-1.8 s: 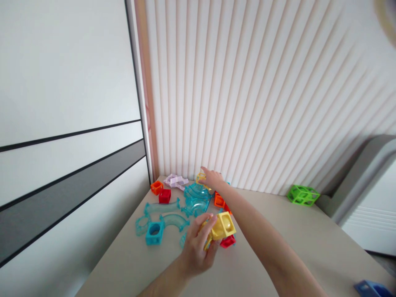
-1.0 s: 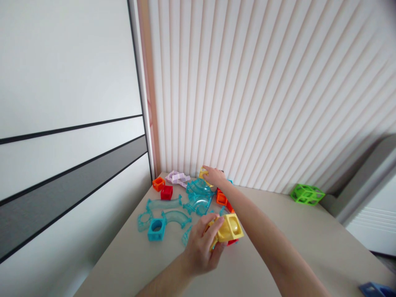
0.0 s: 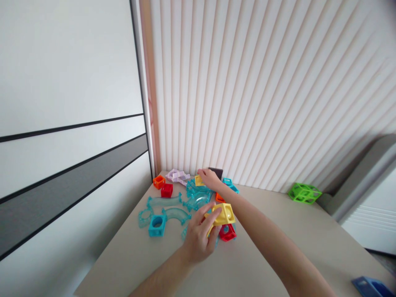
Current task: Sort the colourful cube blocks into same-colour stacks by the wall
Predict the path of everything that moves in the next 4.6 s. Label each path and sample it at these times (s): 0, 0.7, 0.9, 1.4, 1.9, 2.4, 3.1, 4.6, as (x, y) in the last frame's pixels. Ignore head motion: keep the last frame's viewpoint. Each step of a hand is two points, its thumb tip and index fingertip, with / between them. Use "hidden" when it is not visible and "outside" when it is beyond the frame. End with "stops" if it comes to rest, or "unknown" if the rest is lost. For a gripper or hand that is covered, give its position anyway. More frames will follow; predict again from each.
yellow cube block: (214, 217) (202, 214) (188, 209) (176, 194) (176, 194) (175, 200) stops
yellow cube block: (226, 214) (212, 202) (215, 190) (205, 207) stops
yellow cube block: (199, 181) (211, 185) stops
dark blue cube block: (372, 287) (372, 287) (372, 287) (372, 287) (372, 287) (309, 274) (201, 264) (199, 246)
green cube block: (309, 194) (309, 194) (309, 194) (309, 194) (309, 194) (309, 194) (309, 194) (242, 203)
green cube block: (298, 191) (298, 191) (298, 191) (298, 191) (298, 191) (298, 191) (298, 191) (224, 199)
left hand: (215, 224)/(220, 209) (205, 211)/(209, 197) (191, 202)/(193, 187) (180, 192)/(179, 194) (178, 196)/(180, 186) (185, 204)/(184, 193) (191, 270)/(212, 244) (238, 209)/(229, 186)
right hand: (199, 170)/(198, 178) (208, 196)/(208, 205) (216, 188)/(212, 183) (206, 213)/(200, 201) (351, 272)/(360, 256) (303, 279)/(309, 250) (230, 268)/(212, 250) (261, 207)/(251, 208)

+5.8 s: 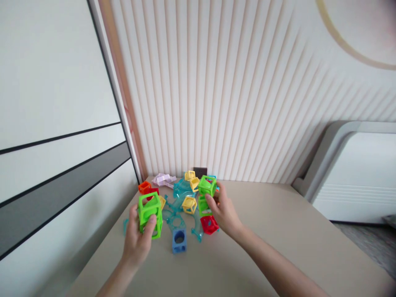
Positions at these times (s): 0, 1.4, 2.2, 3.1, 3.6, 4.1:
green cube block: hidden (206, 190) (202, 203) stops
green cube block: (149, 205) (168, 250) (172, 237) (190, 220) (191, 219) (190, 216)
green cube block: (152, 224) (155, 254) (157, 246) (160, 231) (166, 218) (165, 221)
left hand: (155, 212)/(149, 202) (165, 253)/(159, 232) (168, 254)/(163, 225) (167, 233)/(164, 219) (173, 222)/(173, 211) (177, 241)/(182, 225)

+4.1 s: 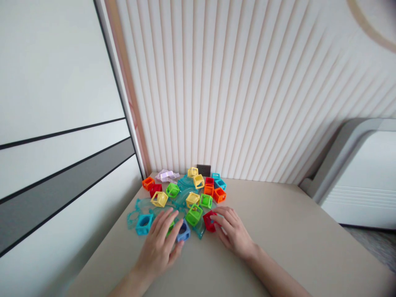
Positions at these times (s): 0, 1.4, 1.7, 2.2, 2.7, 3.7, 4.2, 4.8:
red cube block: (210, 221) (212, 219) (212, 219) (212, 219) (212, 219) (212, 219) (213, 218) (219, 210)

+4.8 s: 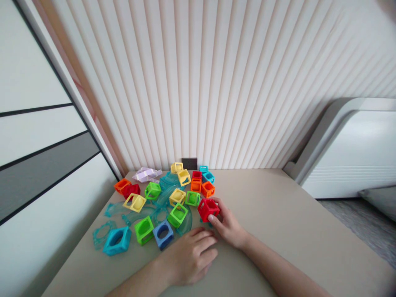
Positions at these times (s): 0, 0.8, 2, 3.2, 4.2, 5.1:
red cube block: (209, 210) (206, 231) (209, 226) (202, 232) (203, 235) (206, 241)
left hand: (211, 264)/(216, 255) (195, 233)/(202, 219) (204, 243)/(198, 212) (206, 237)/(203, 218) (207, 238)/(204, 221) (211, 246)/(207, 226)
right hand: (209, 215)/(208, 201) (207, 242)/(203, 217) (223, 228)/(214, 220) (213, 237)/(206, 226) (217, 234)/(206, 226) (203, 178)/(201, 180)

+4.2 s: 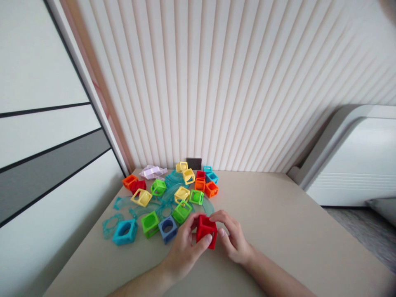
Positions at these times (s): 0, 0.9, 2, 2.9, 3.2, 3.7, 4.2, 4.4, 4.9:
red cube block: (200, 176) (200, 176) hidden (199, 172) (198, 172) (201, 171) (207, 170) stops
left hand: (211, 234)/(208, 218) (214, 241)/(211, 224) (215, 246)/(211, 224) stops
right hand: (221, 230)/(210, 223) (207, 178)/(205, 180) (196, 177)/(199, 173) (201, 182)/(201, 173) (199, 177)/(201, 171) (200, 177)/(203, 173) (204, 176)/(208, 173) stops

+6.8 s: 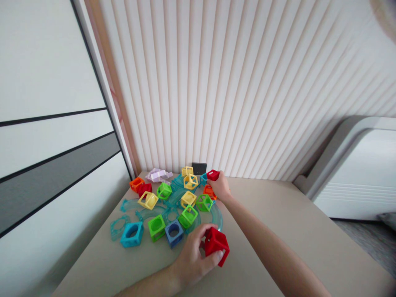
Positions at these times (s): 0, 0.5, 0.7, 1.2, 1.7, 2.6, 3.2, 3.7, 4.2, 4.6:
red cube block: (217, 245) (217, 246) (216, 245) (208, 237) (214, 239) (212, 231) (205, 223) (204, 225) (205, 221) (205, 221)
red cube block: (213, 175) (215, 172) (216, 171) (230, 203) (225, 219) (210, 211) (216, 217) (221, 222) (222, 228) (223, 233)
left hand: (221, 255)/(217, 229) (221, 255)/(218, 230) (220, 253)/(217, 229) (210, 234)/(207, 215) (218, 241)/(214, 214) (208, 224)/(209, 209) (208, 227)/(203, 209) (209, 233)/(205, 213) (210, 238)/(210, 221) (209, 235)/(201, 207)
right hand: (209, 180)/(214, 176) (210, 176)/(215, 172) (210, 174)/(215, 170) (233, 206)/(228, 205) (225, 219)/(222, 220) (218, 223)/(211, 211) (217, 232)/(213, 212) (216, 234)/(212, 214) (219, 236)/(212, 223) (221, 233)/(211, 221)

